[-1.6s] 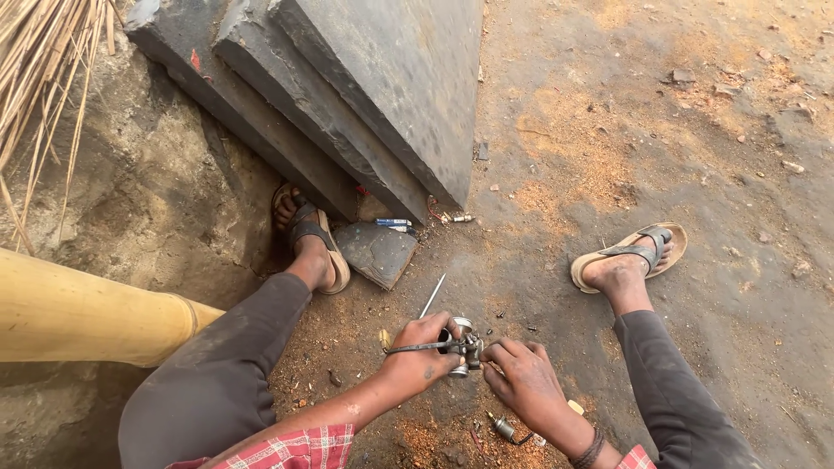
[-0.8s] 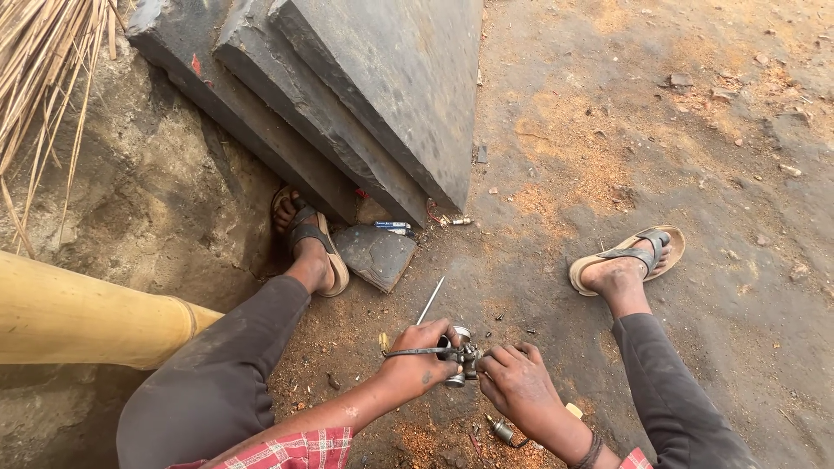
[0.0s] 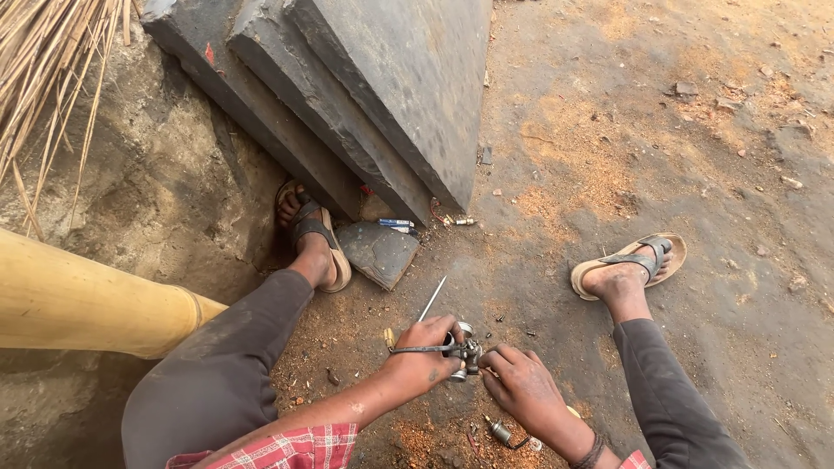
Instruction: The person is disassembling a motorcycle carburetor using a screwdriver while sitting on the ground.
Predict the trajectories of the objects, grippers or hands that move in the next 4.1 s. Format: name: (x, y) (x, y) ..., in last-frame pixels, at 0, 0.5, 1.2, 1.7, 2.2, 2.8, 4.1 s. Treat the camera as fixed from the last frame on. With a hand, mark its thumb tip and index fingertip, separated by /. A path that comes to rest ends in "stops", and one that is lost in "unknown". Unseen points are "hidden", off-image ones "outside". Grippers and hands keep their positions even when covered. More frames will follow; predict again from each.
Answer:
metal carburetor with black wire and connector: (461, 350) (462, 350) (462, 350) (455, 351) (456, 351) (457, 341) (457, 251)
left hand: (455, 362)/(455, 341) (455, 363)/(455, 343) (455, 361)/(455, 344) (451, 358)/(450, 339) (454, 362)/(450, 342) (454, 353)/(454, 340) (454, 249)/(453, 242)
right hand: (485, 377)/(483, 367) (484, 377)/(484, 369) (481, 376)/(483, 370) (479, 374)/(480, 363) (478, 377)/(480, 365) (482, 367)/(486, 360) (495, 325)/(528, 284)

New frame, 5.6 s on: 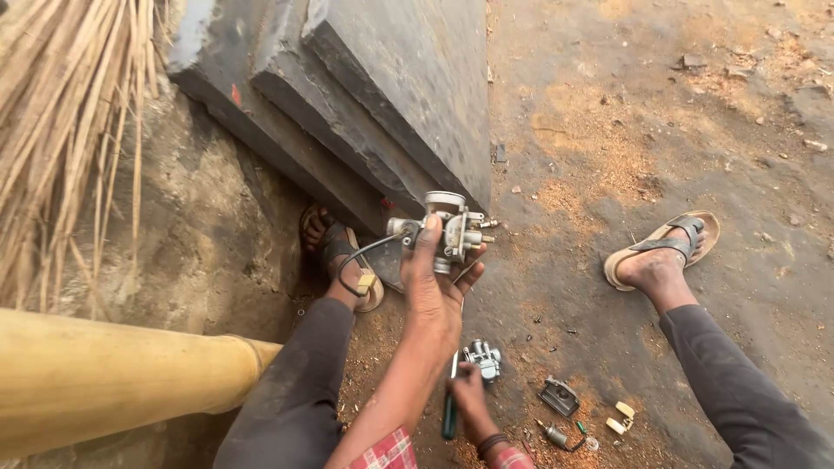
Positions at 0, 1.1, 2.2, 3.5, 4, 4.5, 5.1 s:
metal carburetor with black wire and connector: (443, 233) (413, 197) (441, 236) (428, 236) (434, 237) (422, 229) (407, 218)
long green-handled screwdriver: (453, 373) (824, 340) (557, 395) (537, 400) (543, 396) (537, 386) (548, 381)
left hand: (433, 223)/(443, 222) (396, 189)/(408, 185) (431, 224)/(417, 220) (413, 221)/(396, 220) (428, 225)/(406, 217) (415, 222)/(399, 210) (354, 222)/(420, 208)
right hand: (445, 380)/(455, 364) outside outside/(627, 468) outside outside/(608, 464) outside/(620, 468) outside

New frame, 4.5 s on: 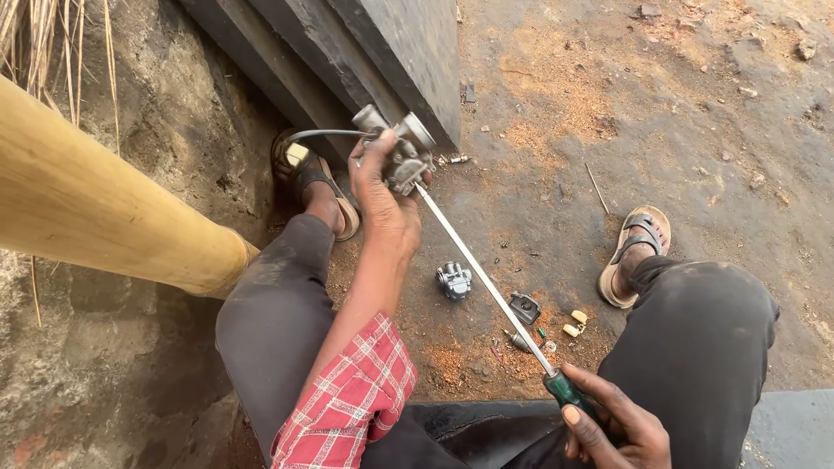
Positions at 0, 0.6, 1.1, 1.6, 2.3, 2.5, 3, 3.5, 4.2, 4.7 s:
metal carburetor with black wire and connector: (397, 151) (384, 138) (384, 140) (389, 141) (404, 141) (410, 147) (421, 164) (435, 194) (436, 214) (440, 216)
long green-handled screwdriver: (503, 304) (514, 296) (516, 301) (517, 300) (523, 304) (520, 309) (517, 320) (519, 334) (498, 343) (499, 346)
left hand: (392, 140)/(374, 133) (330, 136)/(396, 130) (333, 134)/(395, 129) (341, 133)/(399, 128) (364, 119)/(414, 131) (377, 125)/(423, 142) (397, 140)/(431, 161) (426, 189)/(445, 194) (423, 213)/(436, 214) (428, 212)/(440, 218)
right hand: (572, 411)/(574, 373) (574, 408)/(584, 371) (569, 402)/(587, 367) (570, 400)/(586, 365) (588, 410)/(599, 373) (569, 405)/(587, 368) (563, 412)/(576, 373) (553, 419)/(567, 380) (528, 425)/(532, 385) (524, 432)/(525, 391)

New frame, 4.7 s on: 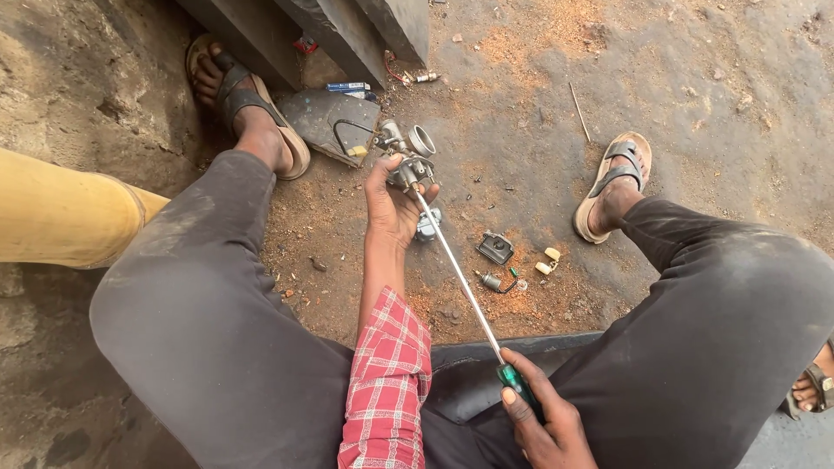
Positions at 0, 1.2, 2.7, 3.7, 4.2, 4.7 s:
metal carburetor with black wire and connector: (408, 159) (398, 177) (403, 191) (401, 200) (386, 203) (406, 200)
long green-handled screwdriver: (476, 306) (466, 305) (458, 314) (459, 321) (448, 317) (455, 317)
left hand: (392, 155)/(407, 161) (387, 164)/(399, 174) (390, 180)/(405, 189) (397, 183)/(391, 196) (378, 191)/(383, 198) (402, 187)/(410, 196)
right hand: (503, 396)/(503, 352) (494, 387)/(494, 351) (491, 381)/(492, 352) stops

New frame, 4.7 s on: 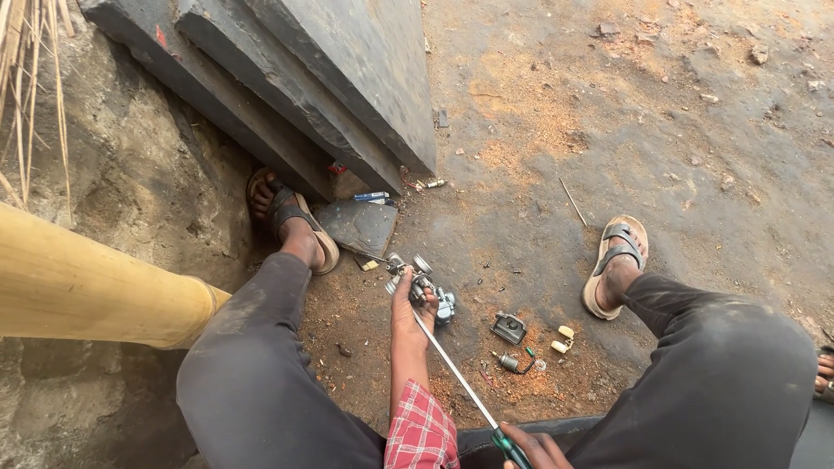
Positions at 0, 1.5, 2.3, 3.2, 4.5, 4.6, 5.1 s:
metal carburetor with black wire and connector: (413, 279) (401, 269) (407, 266) (405, 267) (405, 257) stops
long green-handled screwdriver: (469, 388) (477, 380) (475, 379) (477, 381) (472, 368) (474, 369) (478, 372)
left hand: (408, 268)/(417, 275) (387, 262)/(401, 266) (394, 259)/(404, 265) (391, 259)/(402, 265) (396, 252)/(406, 257) stops
right hand: (506, 452)/(507, 422) (515, 448)/(514, 412) (506, 447)/(505, 406) (506, 442)/(506, 403) (511, 444)/(510, 409) (510, 442)/(511, 409) (515, 445)/(513, 415)

